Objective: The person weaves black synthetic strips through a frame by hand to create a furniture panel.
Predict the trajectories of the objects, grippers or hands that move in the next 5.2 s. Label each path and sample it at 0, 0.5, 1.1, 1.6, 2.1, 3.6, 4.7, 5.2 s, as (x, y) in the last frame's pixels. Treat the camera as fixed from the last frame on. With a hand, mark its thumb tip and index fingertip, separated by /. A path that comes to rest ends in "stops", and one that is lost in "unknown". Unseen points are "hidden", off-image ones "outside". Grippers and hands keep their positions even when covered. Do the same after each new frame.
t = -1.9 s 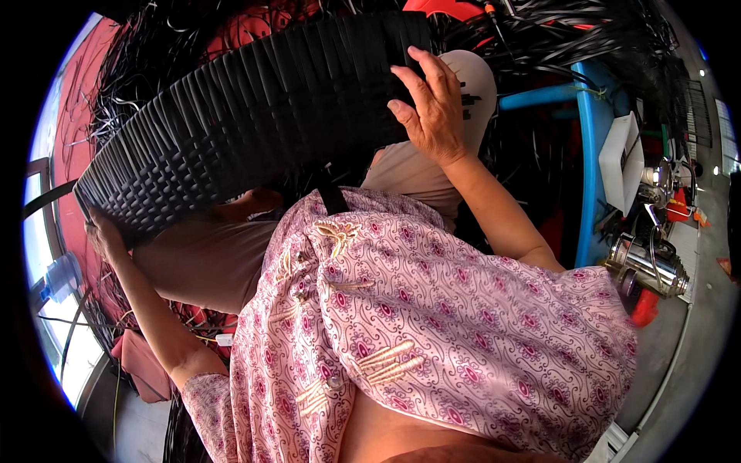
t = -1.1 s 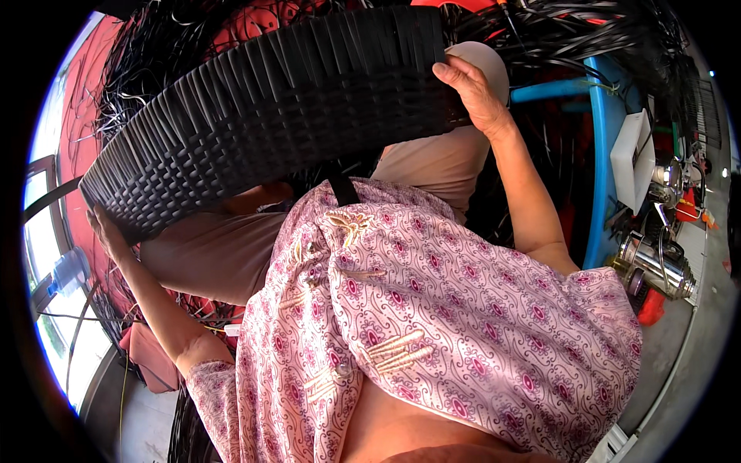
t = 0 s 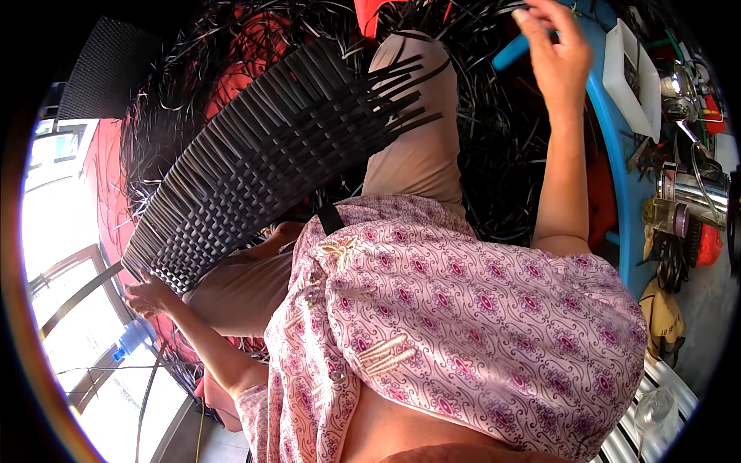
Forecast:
black woven panel: (255, 168) (242, 172) (244, 167) (254, 150) (271, 140) (268, 124) (264, 139) (246, 170)
left hand: (141, 268)/(125, 288) (285, 152)/(257, 127) (308, 164)/(280, 133) (306, 160)/(278, 130) (295, 162)/(267, 140) (281, 151)/(253, 131) (280, 156)/(254, 136) (287, 166)/(265, 142)
right hand: (525, 15)/(533, 3) (619, 372)/(667, 352) (650, 381)/(675, 387) (662, 355)/(685, 342) (693, 299)/(703, 269) (435, 136)/(439, 140) (441, 122)/(436, 124) (424, 138)/(423, 141)

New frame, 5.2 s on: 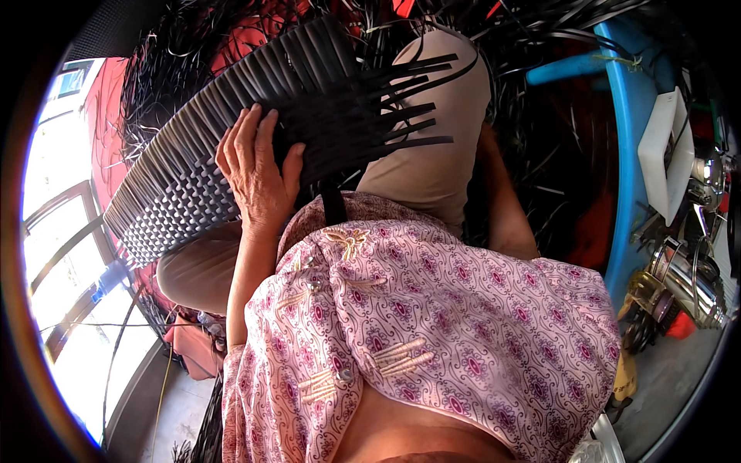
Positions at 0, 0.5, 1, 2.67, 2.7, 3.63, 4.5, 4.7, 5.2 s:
black woven panel: (243, 145) (241, 134) (236, 138) (228, 124) (229, 122) (228, 124) (220, 129) (212, 127) (218, 126)
long black plastic strip: hidden hidden hidden hidden hidden hidden (728, 265) (566, 149) (381, 73)
left hand: (297, 143)/(272, 110) (301, 140)/(277, 106) (295, 134)/(274, 104) (291, 124)/(277, 99) (292, 123)/(279, 98) (292, 123)/(278, 98) (272, 119)/(261, 101) (262, 117)/(245, 93) (209, 182)/(235, 186)
right hand: (463, 122)/(461, 123) (454, 110)/(452, 113) (445, 101)/(444, 105) (432, 96)/(430, 100) (432, 96)/(430, 100) (442, 98)/(439, 102) unknown

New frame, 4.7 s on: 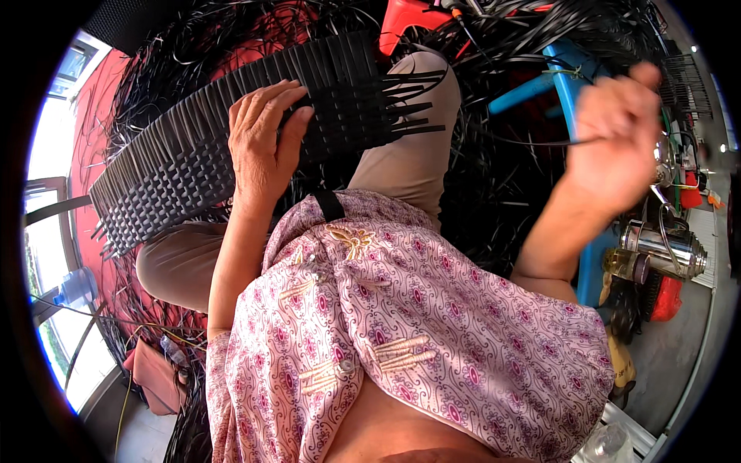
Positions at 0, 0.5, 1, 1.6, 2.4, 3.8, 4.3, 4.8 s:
black woven panel: (237, 133) (243, 133) (243, 133) (243, 133) (243, 133) (243, 133) (250, 125) (240, 131)
long black plastic strip: (573, 142) (436, 86) (485, 137) (403, 148) (433, 159) (336, 176) (437, 59) (415, 64)
left hand: (309, 116)/(299, 89) (250, 155)/(272, 171) (120, 184)/(121, 171) (120, 204)/(128, 200) (109, 198)/(118, 199) (274, 183)/(278, 181) (216, 62)/(207, 71) (211, 72)/(205, 79)
right hand: (653, 101)/(648, 79) (551, 56)/(547, 53) (609, 155)/(602, 149) (695, 193)/(689, 179) (685, 217)/(683, 206) (372, 182)/(368, 167) (372, 48)/(367, 53) (370, 87)/(360, 93)

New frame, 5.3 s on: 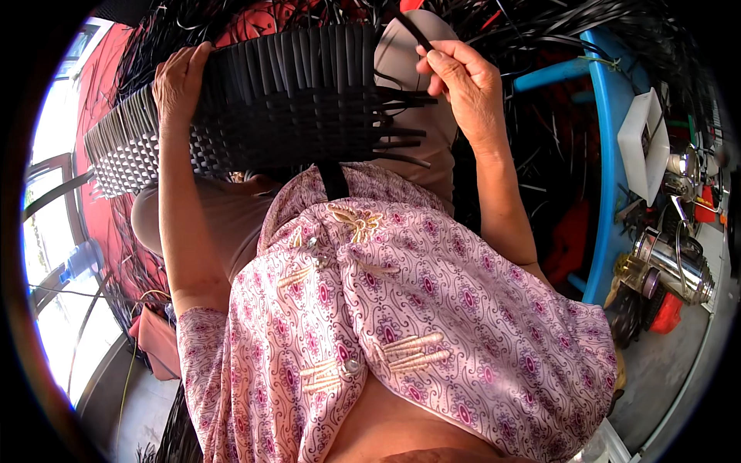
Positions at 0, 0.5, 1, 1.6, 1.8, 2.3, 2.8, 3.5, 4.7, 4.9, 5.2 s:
long black plastic strip: (412, 30) (380, 76) (387, 56) (403, 60) (413, 62) (392, 68) (388, 53) (416, 77) (382, 71) (377, 71) (372, 70)
left hand: (208, 48)/(205, 50) (271, 56)/(271, 45) (273, 107)/(273, 96) (301, 108)/(300, 99) (300, 108)/(300, 99) (300, 107)/(300, 98) (307, 111)/(306, 102) (315, 113)/(316, 104) (335, 109)/(340, 93) (339, 105)/(341, 86) (338, 100)/(337, 85)
right hand: (432, 56)/(420, 54) (403, 82)/(405, 88) (405, 74)/(402, 74) (415, 88)/(406, 85) (420, 81)/(409, 78) (381, 102)/(387, 95) (421, 91)/(419, 84) (459, 120)/(452, 104) (394, 85)/(397, 85) (387, 86)/(391, 89) (380, 86)/(375, 94)

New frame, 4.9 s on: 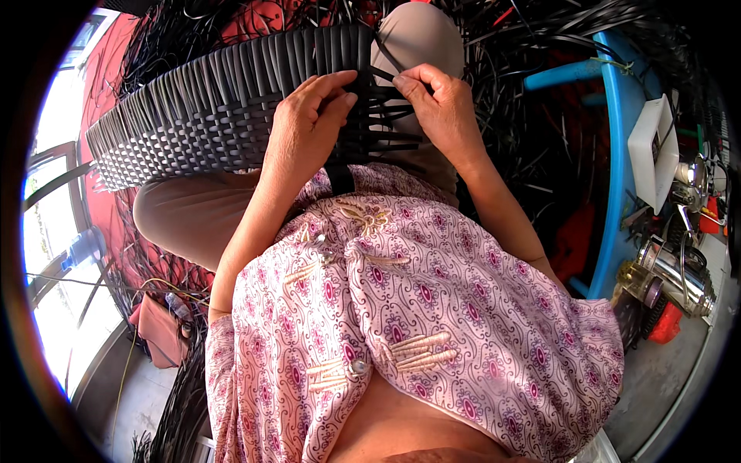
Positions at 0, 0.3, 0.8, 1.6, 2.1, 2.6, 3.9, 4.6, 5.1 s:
black woven panel: (243, 104) (242, 105) (238, 104) (234, 106) (230, 111) (228, 113) (235, 114) stops
long black plastic strip: (389, 64) (383, 63) (375, 59) (383, 62) (384, 69) (390, 69) (389, 74) (395, 78) (395, 78)
left hand: (349, 97)/(351, 77) (348, 92)/(347, 76) (347, 82)/(338, 79) (301, 103)/(300, 95) (358, 122)/(327, 77) (332, 105)/(313, 72) (304, 89)/(301, 73) (282, 82)/(275, 85) (309, 106)/(293, 82)
right hand: (399, 79)/(402, 82) (391, 80)/(386, 87) (373, 78)/(375, 79) (394, 77)/(396, 79) (388, 77)/(394, 79) (394, 79)/(401, 81) (393, 77)/(398, 66) (404, 92)/(404, 79) (403, 90)/(405, 84)

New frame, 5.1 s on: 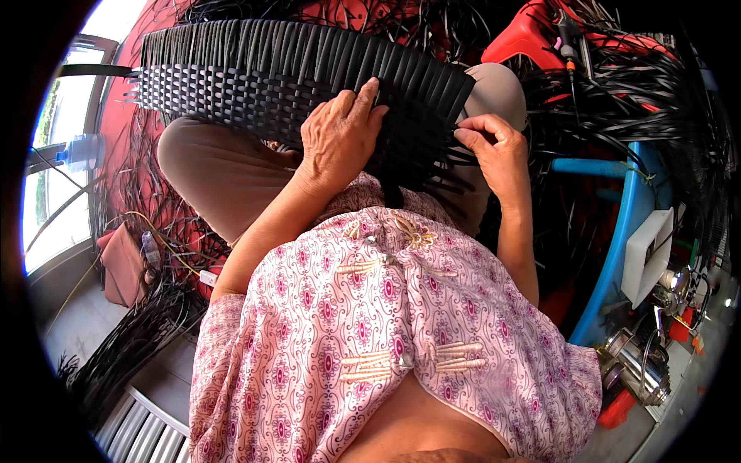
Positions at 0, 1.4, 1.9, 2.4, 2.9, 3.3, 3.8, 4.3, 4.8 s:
long black plastic strip: (460, 120) (468, 132) (465, 126) (465, 125) (467, 125) stops
left hand: (380, 112)/(376, 85) (339, 77)/(334, 77) (331, 66)/(326, 68) (330, 66)/(325, 66) (328, 65)/(323, 60) (342, 85)/(339, 69) (351, 87)/(346, 68) (325, 71)/(327, 57) (333, 65)/(326, 60)
right hand: (462, 133)/(465, 128) (471, 141)/(473, 141) (464, 135)/(466, 136) (466, 134)/(466, 135) (470, 134)/(469, 137) (476, 138)/(477, 143) (478, 141)/(479, 145) (476, 138)/(477, 140) (474, 135)/(475, 139)

